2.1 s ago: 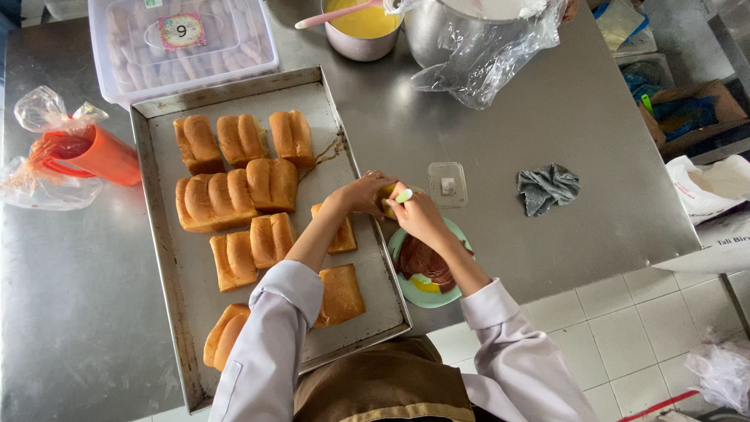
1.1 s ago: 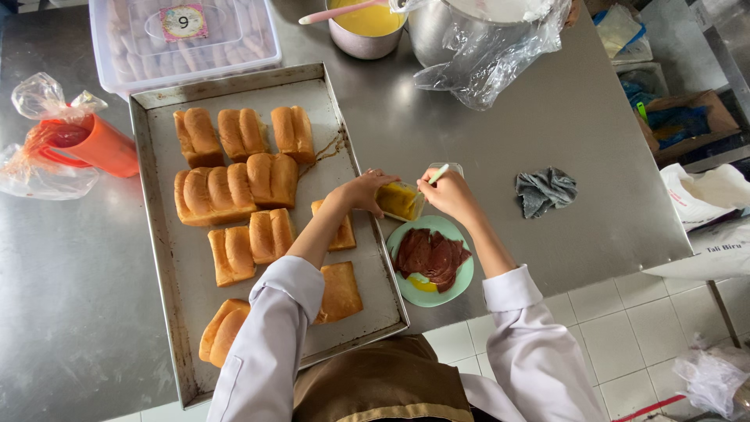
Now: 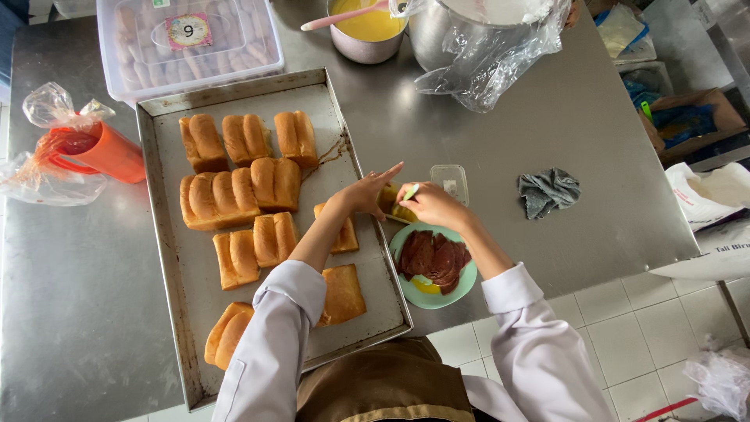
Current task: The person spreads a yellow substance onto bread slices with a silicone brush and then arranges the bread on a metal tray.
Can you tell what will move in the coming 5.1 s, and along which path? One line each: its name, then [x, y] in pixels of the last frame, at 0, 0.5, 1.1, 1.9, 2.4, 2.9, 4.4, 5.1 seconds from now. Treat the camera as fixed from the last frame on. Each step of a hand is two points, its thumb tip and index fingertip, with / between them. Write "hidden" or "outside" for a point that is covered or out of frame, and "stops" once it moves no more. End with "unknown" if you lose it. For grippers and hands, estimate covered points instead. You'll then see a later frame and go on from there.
light green silicone spatula: [407, 196] [427, 193] [430, 204] [423, 216] [432, 213] [429, 211] [420, 231] [379, 245]
left hand: [383, 223]/[402, 164] [382, 222]/[402, 166] [382, 225]/[403, 174] [385, 226]/[404, 174] [383, 238]/[382, 198] [344, 261]/[336, 194] [291, 218]/[331, 203] [326, 234]/[327, 217]
right hand: [400, 203]/[399, 202] [420, 197]/[416, 195] [423, 205]/[419, 206] [430, 210]/[422, 213] [427, 213]/[423, 209] [434, 212]/[432, 204] [436, 249]/[429, 257] [403, 270]/[397, 259]

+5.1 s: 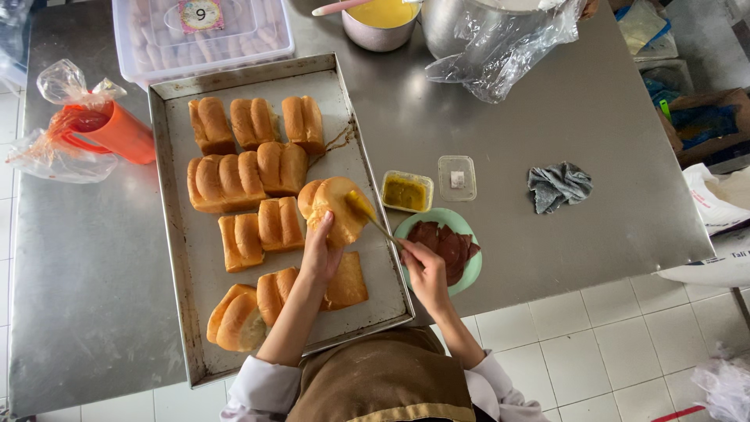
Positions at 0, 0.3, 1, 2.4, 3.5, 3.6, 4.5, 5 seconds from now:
light green silicone spatula: [380, 227] [388, 219] [368, 231] [413, 209] [411, 207] [408, 206] [412, 180] [427, 179]
thick golden bread piece: [334, 211] [333, 210] [337, 215] [375, 179] [381, 185] [380, 185] [381, 197] [391, 195]
left hand: [327, 214]/[329, 198] [323, 220]/[327, 201] [335, 225]/[334, 208] [384, 182]/[353, 160] [400, 199]/[357, 158] [400, 198]/[356, 158] [347, 192]/[372, 182] [346, 194]/[362, 190]
right hand: [403, 252]/[396, 241] [408, 250]/[403, 237] [394, 260]/[387, 248] [428, 238]/[427, 226] [420, 234]/[412, 223] [418, 236]/[411, 225] [422, 211]/[413, 218] [431, 211]/[420, 208]

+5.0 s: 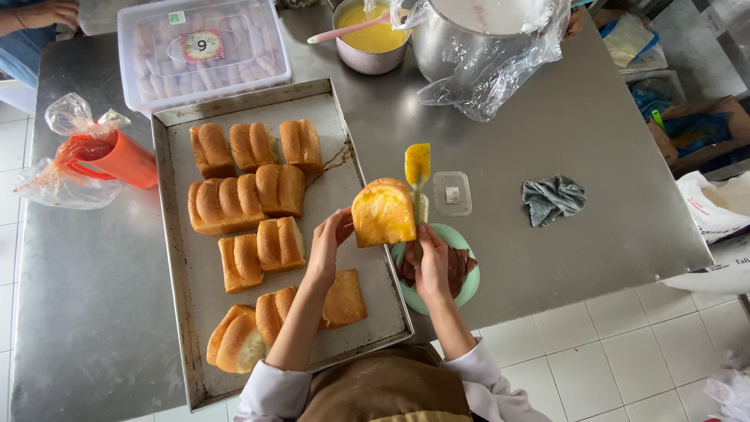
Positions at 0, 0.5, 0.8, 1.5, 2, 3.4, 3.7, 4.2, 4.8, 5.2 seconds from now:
light green silicone spatula: [417, 197] [400, 205] [395, 221] [362, 245] [376, 238] [350, 248] [349, 266] [427, 229] [397, 215] [360, 200]
thick golden bread piece: [383, 213] [362, 218] [339, 226] [332, 223] [316, 224] [315, 245] [303, 234] [343, 221] [338, 223] [328, 234]
left hand: [339, 214]/[354, 208] [348, 228]/[332, 204] [313, 240]/[333, 226] [313, 236]/[323, 220] [297, 237]/[309, 221] [294, 258]/[302, 236] [281, 245]/[296, 231] [345, 247]/[335, 193] [345, 251]/[319, 210] [339, 238]/[307, 227]
right hand: [422, 228]/[411, 226] [408, 239]/[395, 229] [413, 255]/[404, 241] [385, 276]/[378, 260] [397, 270]/[391, 257] [374, 275]/[367, 266] [374, 289]/[365, 282] [432, 254]/[427, 241] [390, 240]/[385, 235] [356, 228]/[354, 218]

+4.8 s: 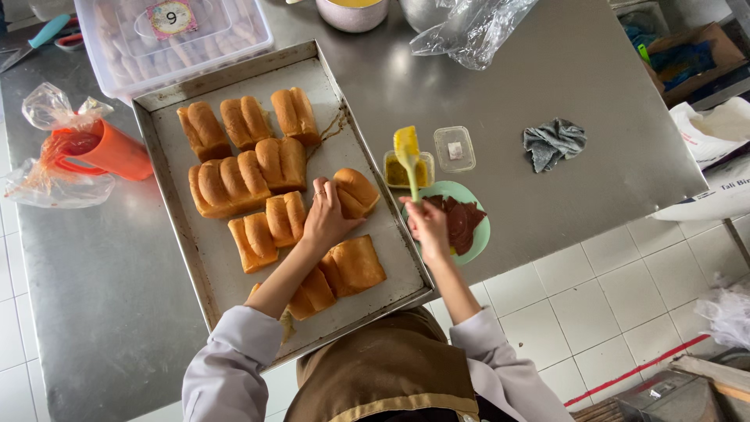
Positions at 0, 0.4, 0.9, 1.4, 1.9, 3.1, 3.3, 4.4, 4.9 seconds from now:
light green silicone spatula: [412, 179] [373, 168] [301, 148] [423, 161] [423, 185] [383, 217] [360, 242] [363, 229] [360, 217]
thick golden bread piece: [354, 193] [342, 207] [331, 211] stops
thick golden bread piece: [354, 266] [354, 266] [354, 266] [355, 264] [376, 254] [339, 209] [327, 203] [308, 213] [306, 211]
left hand: [363, 221]/[332, 183] [356, 209]/[321, 202] [364, 221]/[348, 223] [355, 297]/[330, 236] [398, 276]/[369, 232] [305, 217]/[327, 197] [291, 215]/[311, 197] [277, 226]/[292, 206] [285, 225]/[294, 208]
right hand: [408, 205]/[402, 201] [372, 196]/[368, 187] [322, 171]/[313, 168] [435, 181]/[429, 178] [439, 189]/[440, 195] [408, 239]/[401, 227] [396, 256]/[388, 244] [386, 251]/[377, 242] [380, 244]/[374, 234]

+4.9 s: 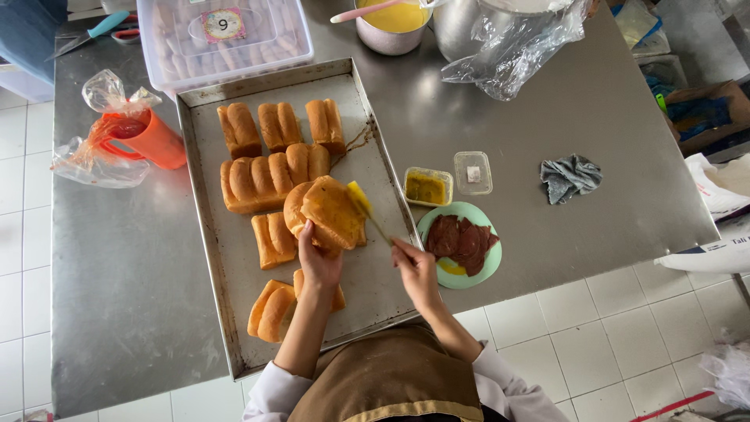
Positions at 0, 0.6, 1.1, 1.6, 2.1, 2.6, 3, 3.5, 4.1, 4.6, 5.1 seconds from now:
light green silicone spatula: [377, 225] [354, 231] [357, 232] [364, 197] [387, 191] [374, 222] [374, 230] [352, 257] [358, 247] [404, 229] [389, 214]
thick golden bread piece: [326, 215] [318, 216] [315, 211] [342, 233] [354, 214] [317, 232] [320, 232] [321, 229] [328, 231] [371, 246] [385, 277]
left hand: [306, 224]/[316, 210] [311, 224]/[313, 211] [311, 219]/[309, 207] [306, 230]/[326, 212] [325, 240]/[309, 215] [292, 257]/[313, 232] [294, 258]/[313, 229] [297, 246]/[318, 227] [309, 245]/[326, 227] [395, 264]/[320, 237] [422, 346]/[384, 300]
right hand: [394, 253]/[389, 243] [376, 255]/[368, 250] [381, 261]/[367, 257] [384, 230]/[372, 238] [398, 225]/[381, 220] [398, 252]/[388, 236] [396, 257]/[385, 244] [385, 272]/[373, 261] [395, 264]/[383, 256] [405, 261]/[395, 261] [399, 235]/[391, 242]

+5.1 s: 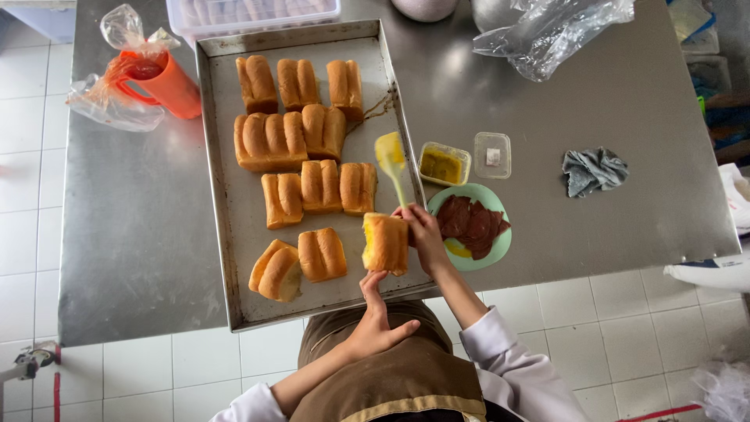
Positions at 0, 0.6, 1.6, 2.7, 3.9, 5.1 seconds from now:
light green silicone spatula: [398, 188] [401, 189] [470, 186] [369, 216] [384, 218] [389, 227]
thick golden bread piece: [384, 243] [349, 243] stops
thick golden bread piece: [321, 254] [321, 254] [283, 222] [328, 202] [328, 199] [315, 193]
left hand: [415, 322]/[382, 273] [361, 300]/[353, 282] [271, 249]/[247, 201] [294, 201]/[319, 185] [295, 197]/[315, 183] [281, 193]/[304, 172]
right hand: [406, 210]/[397, 217] [406, 212]/[398, 216] [480, 205]/[468, 202] [398, 236]/[387, 223] [421, 236]/[410, 223] [425, 244]/[415, 230]

